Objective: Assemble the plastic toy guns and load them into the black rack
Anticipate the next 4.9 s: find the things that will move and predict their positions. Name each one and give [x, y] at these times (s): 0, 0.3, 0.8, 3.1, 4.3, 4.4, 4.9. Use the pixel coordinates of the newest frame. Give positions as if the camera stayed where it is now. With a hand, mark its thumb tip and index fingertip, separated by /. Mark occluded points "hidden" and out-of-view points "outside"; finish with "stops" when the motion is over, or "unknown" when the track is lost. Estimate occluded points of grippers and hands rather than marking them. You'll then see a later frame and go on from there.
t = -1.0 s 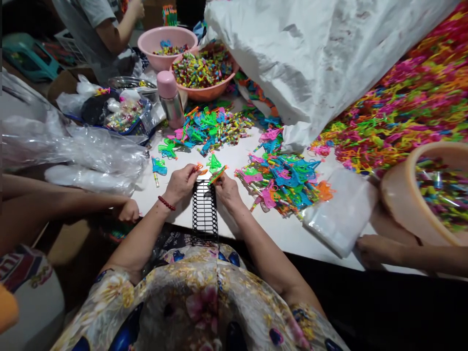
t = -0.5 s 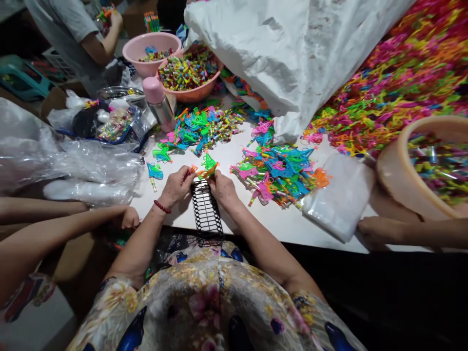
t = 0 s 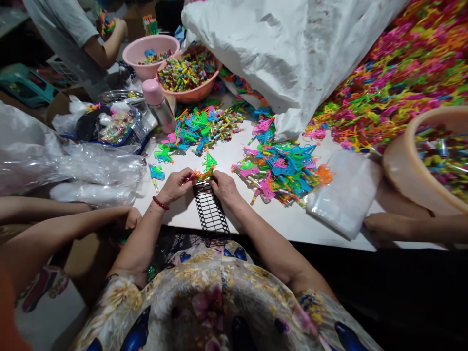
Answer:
black wire rack: [210, 208] [212, 209] [212, 208] [232, 188] stops
orange toy gun: [195, 175] [196, 176] [194, 173] [189, 161] [193, 156] stops
green and orange toy gun: [206, 175] [208, 174] [205, 174] [197, 155] [200, 154] stops
left hand: [196, 180]/[193, 181] [206, 181]/[197, 182] [206, 182]/[198, 171] [227, 198]/[220, 183] [183, 140]/[201, 144] [181, 141]/[201, 143] [225, 192]/[208, 147]
right hand: [210, 180]/[210, 180] [211, 180]/[210, 182] [210, 181]/[208, 178] [206, 240]/[196, 233] [198, 167]/[201, 152] [199, 166]/[204, 151] [354, 141]/[327, 129]

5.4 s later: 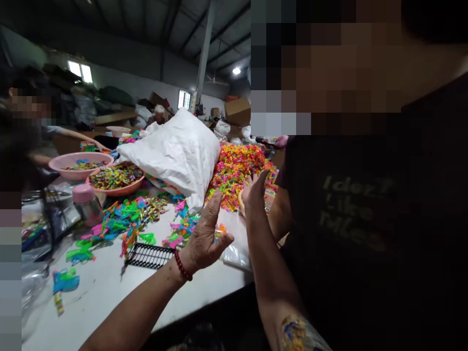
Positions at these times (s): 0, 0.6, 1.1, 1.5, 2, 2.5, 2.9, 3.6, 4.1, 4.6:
black wire rack: [151, 256] [151, 256] [153, 255] [160, 258] [157, 250] [159, 240] [162, 238] [151, 256] [152, 250] [148, 252]
pink toy gun: [188, 251] [188, 251] [173, 247] [141, 241] [134, 242] [137, 238] [138, 238] [126, 242] hidden hidden
pink and green toy gun: hidden hidden hidden hidden hidden hidden hidden [168, 235] [167, 233] [157, 239]
left hand: [232, 236]/[222, 196] [158, 284]/[159, 267] [151, 283]/[154, 271] [125, 255]/[126, 249] [129, 254]/[131, 251] [137, 246]/[135, 226] [141, 243]/[139, 225] [127, 247]/[125, 230] [137, 240]/[147, 225] [134, 240]/[145, 225]
right hand: [266, 172]/[256, 164] [182, 262]/[185, 265] [171, 269]/[172, 261] [131, 250]/[131, 252] [132, 255]/[130, 258] [135, 253]/[133, 257] [136, 254]/[134, 258] [172, 242]/[168, 240] [171, 239]/[172, 240] [148, 244]/[149, 246]

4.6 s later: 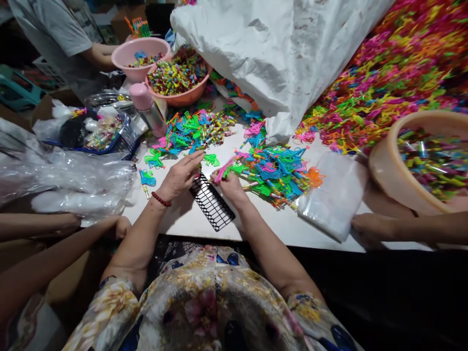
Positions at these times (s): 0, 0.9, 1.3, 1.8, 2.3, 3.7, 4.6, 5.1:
pink and green toy gun: [222, 173] [203, 171] [202, 170] stops
blue toy gun: [147, 179] [147, 179] [147, 179] [147, 179] [147, 179] [147, 179] [157, 186] [172, 193]
left hand: [196, 170]/[208, 155] [198, 170]/[210, 156] [201, 176]/[210, 154] [198, 175]/[209, 157] [134, 163]/[116, 136] [207, 231]/[205, 224] [169, 194]/[165, 193] [178, 200]/[176, 198]
right hand: [211, 175]/[212, 176] [204, 175]/[202, 174] [204, 175]/[201, 174] [202, 176]/[200, 176] [219, 196]/[217, 185] [232, 217]/[231, 208] unknown

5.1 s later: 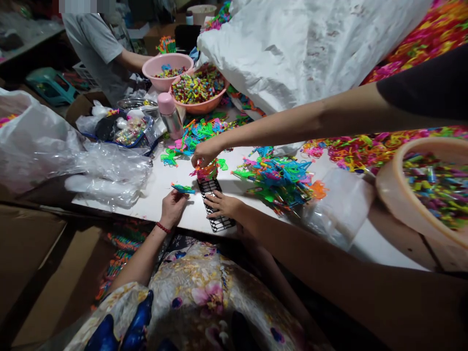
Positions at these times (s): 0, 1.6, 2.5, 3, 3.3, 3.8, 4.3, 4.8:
left hand: [188, 195]/[187, 193] [194, 170]/[197, 171] [192, 169]/[195, 170] [186, 167]/[187, 162] [187, 171]/[191, 171] [192, 174]/[193, 174] stops

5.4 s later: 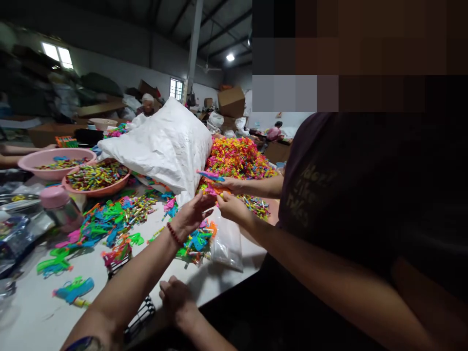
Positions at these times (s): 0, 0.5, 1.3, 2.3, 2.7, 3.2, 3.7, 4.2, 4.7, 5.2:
blue toy gun: [75, 290] [75, 290] [75, 290] [75, 290] [75, 290] [78, 286] [101, 245] [114, 246] [115, 249] [118, 252]
left hand: [205, 188]/[212, 197] [210, 181]/[226, 180] [205, 183]/[220, 179] [154, 280]/[151, 292] [79, 289]/[61, 305] [71, 297]/[64, 297] [98, 257]/[89, 267] [106, 257]/[106, 261] [104, 260]/[106, 266] [104, 266]/[110, 267]
right hand: [170, 278]/[170, 284] [224, 204]/[216, 209] [220, 209]/[215, 207] [153, 290]/[151, 282] [155, 289]/[154, 281] [156, 290]/[154, 281] [155, 291]/[155, 280] [156, 291]/[155, 279] [155, 290]/[155, 279] [154, 290]/[152, 280]

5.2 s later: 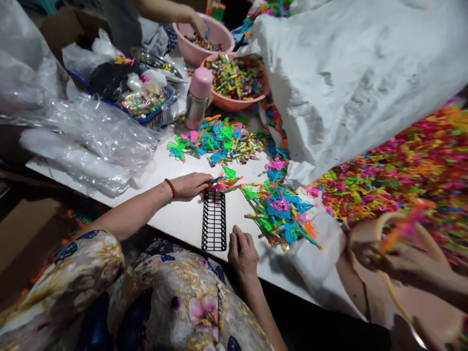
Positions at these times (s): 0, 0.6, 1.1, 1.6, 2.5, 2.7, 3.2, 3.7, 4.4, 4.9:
blue toy gun: [219, 180] [217, 176] [217, 174] [214, 174] [214, 172] [215, 172] [214, 171] hidden hidden hidden
left hand: [208, 185]/[211, 188] [219, 191]/[215, 183] [220, 194]/[215, 182] [219, 195]/[211, 184] [218, 195]/[210, 182] [219, 196]/[211, 183] [217, 195]/[211, 184] [218, 196]/[212, 184] [209, 187]/[211, 176] [205, 183]/[206, 176]
right hand: [233, 235]/[233, 225] [223, 215]/[220, 209] [226, 214]/[222, 209] [223, 213]/[220, 208] [223, 213]/[220, 208] [223, 214]/[220, 208] [223, 214]/[220, 209] [224, 214]/[220, 209] [222, 214]/[219, 208] [218, 215]/[217, 208]

